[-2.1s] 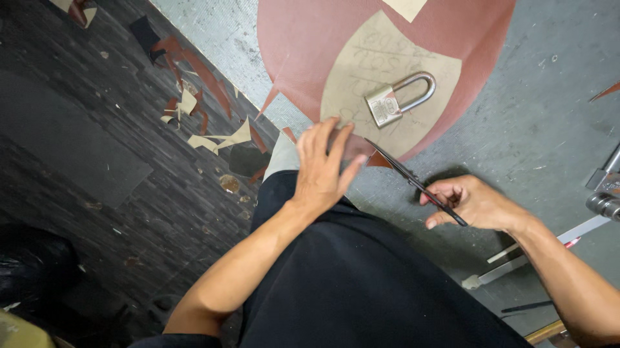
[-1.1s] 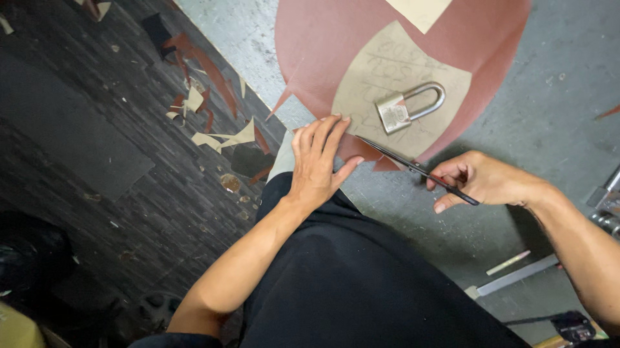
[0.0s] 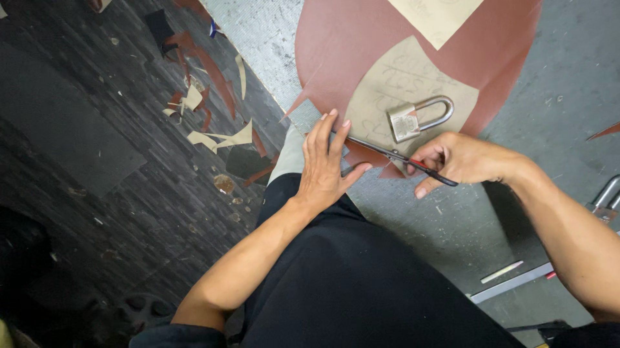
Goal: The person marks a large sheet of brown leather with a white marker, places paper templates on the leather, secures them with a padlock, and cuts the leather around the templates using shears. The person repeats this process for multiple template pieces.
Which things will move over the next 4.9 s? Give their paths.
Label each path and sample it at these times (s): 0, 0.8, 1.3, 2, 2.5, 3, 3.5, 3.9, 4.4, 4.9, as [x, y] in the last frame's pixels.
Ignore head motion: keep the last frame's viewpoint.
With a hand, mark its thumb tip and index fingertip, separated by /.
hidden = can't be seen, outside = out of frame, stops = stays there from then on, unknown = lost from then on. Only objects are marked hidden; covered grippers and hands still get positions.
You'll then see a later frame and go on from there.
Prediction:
red and black handled shears: [399, 159] [362, 244] [341, 208] [339, 208] [341, 209] [348, 209] [354, 210] [360, 210] [368, 208] [376, 206]
left hand: [368, 166]/[346, 121] [417, 155]/[436, 138] [403, 172]/[446, 137] [403, 175]/[445, 139] [401, 175]/[444, 138] [402, 176]/[445, 139] [401, 176]/[446, 140] [397, 178]/[446, 139] [395, 182]/[444, 139] [394, 183]/[445, 139]
right hand: [419, 197]/[412, 179] [344, 276]/[347, 260] [303, 216]/[311, 210] [303, 207]/[315, 206] [304, 209]/[316, 208] [312, 212]/[322, 209] [319, 215]/[329, 211] [324, 217]/[335, 214] [332, 216]/[343, 213] [340, 219]/[351, 215]

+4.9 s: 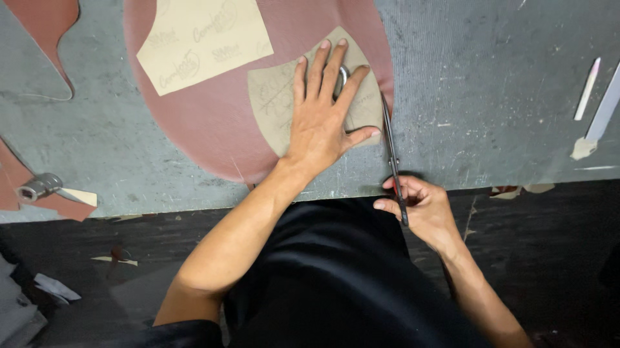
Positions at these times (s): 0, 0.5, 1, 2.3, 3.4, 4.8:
red and black handled shears: [393, 161] [397, 151] [402, 140] [401, 106] [404, 86] outside
left hand: [377, 140]/[364, 69] [375, 140]/[364, 69] [372, 140]/[365, 68] [371, 141]/[349, 53] [373, 145]/[346, 51] [371, 123]/[318, 77]
right hand: [377, 204]/[384, 188] [385, 197]/[389, 180] [395, 187]/[397, 170] [401, 156]/[401, 138] [412, 138]/[411, 119] outside

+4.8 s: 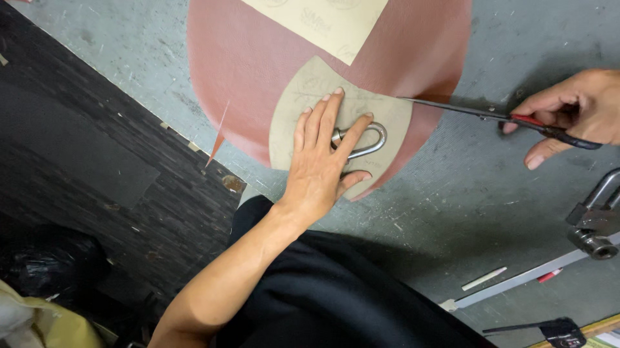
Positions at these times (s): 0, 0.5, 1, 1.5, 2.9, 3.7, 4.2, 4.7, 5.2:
red and black handled shears: [494, 116] [479, 120] [457, 120] [438, 118] [393, 116] [407, 114] [319, 229] [301, 220] [302, 222]
left hand: [368, 182]/[370, 118] [368, 181]/[368, 110] [367, 182]/[358, 101] [368, 180]/[355, 95] [370, 180]/[346, 87] [376, 174]/[348, 85] [265, 150]/[264, 123] [267, 154]/[268, 123] [268, 154]/[269, 124]
right hand: [527, 162]/[511, 132] [512, 170]/[505, 141] [485, 174]/[486, 142] [458, 172]/[460, 145] [397, 171]/[405, 148] [412, 172]/[422, 147] [308, 270]/[313, 252] [279, 257]/[290, 239] [279, 255]/[291, 240]

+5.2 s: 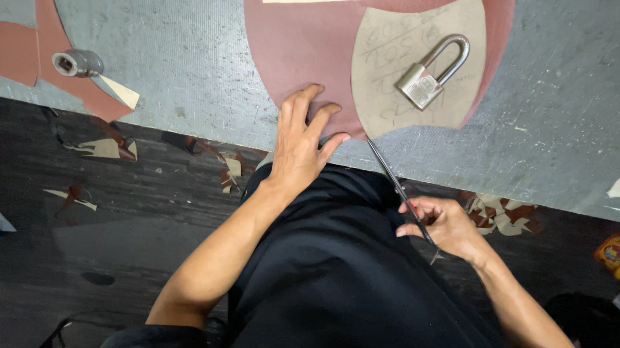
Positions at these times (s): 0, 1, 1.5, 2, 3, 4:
red and black handled shears: [401, 192] [385, 183] [377, 172] [366, 162] [355, 142] [349, 116]
left hand: [346, 139]/[336, 108] [347, 138]/[334, 114] [348, 139]/[334, 115] [345, 137]/[336, 115] [331, 129]/[335, 118] [301, 126]/[323, 103]
right hand: [398, 233]/[400, 214] [374, 220]/[380, 205] [362, 212]/[371, 197] [350, 203]/[359, 190] [329, 179]/[340, 167] [318, 147]/[325, 142]

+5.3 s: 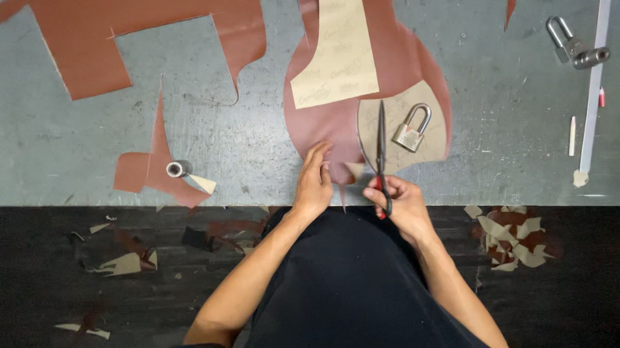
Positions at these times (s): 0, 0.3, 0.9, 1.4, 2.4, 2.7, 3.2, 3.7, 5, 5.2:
red and black handled shears: [382, 161] [395, 174] [483, 157] [565, 132] [557, 140] [548, 141] [557, 141] stops
tan handwritten template with matching leather piece: [403, 129] [403, 129] [409, 126] [459, 127] [509, 148] [500, 152] stops
large brown leather sheet: [232, 24] [241, 12] outside outside outside outside outside outside outside outside
long cream printed template: [341, 48] [341, 48] [341, 48] [341, 48] [341, 48] [341, 48] [341, 48] [335, 3] [330, 4] [333, 11]
left hand: [324, 167]/[330, 144] [320, 161]/[319, 137] [377, 151]/[345, 127] [420, 168]/[424, 139] [456, 156]/[455, 138] [447, 163]/[445, 146] [330, 134]/[322, 120] [338, 165]/[326, 145] [117, 15]/outside [117, 32]/[89, 3]
right hand: [366, 191]/[370, 188] [381, 202]/[385, 199] [457, 179]/[459, 179] [526, 166]/[557, 145] [532, 168]/[539, 147] [535, 162]/[539, 146] [541, 138]/[556, 128] [405, 100]/[413, 64] outside outside

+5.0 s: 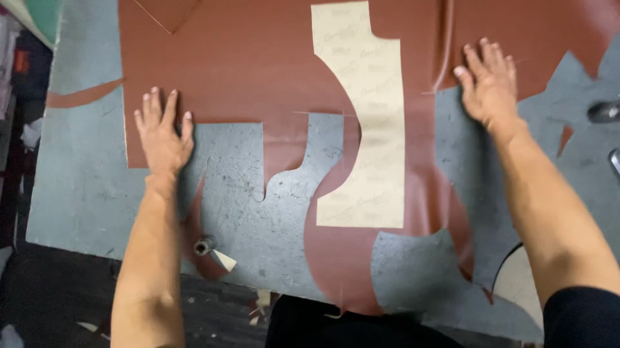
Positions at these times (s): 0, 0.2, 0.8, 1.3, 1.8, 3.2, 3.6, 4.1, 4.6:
large brown leather sheet: [291, 68] [293, 70] [280, 94] [285, 103] [288, 110] [312, 125] [306, 124] stops
long cream printed template: [378, 114] [380, 118] [371, 131] [370, 139] [369, 141] [369, 150] stops
left hand: [191, 108]/[174, 82] [188, 118]/[172, 94] [176, 146]/[158, 125] [177, 152]/[158, 132] [220, 129]/[207, 111] [247, 118]/[234, 95] stops
right hand: [452, 58]/[461, 26] [460, 62]/[471, 37] [405, 178]/[430, 148] [384, 231]/[415, 195] [401, 228]/[437, 198] [369, 284]/[418, 238] stops

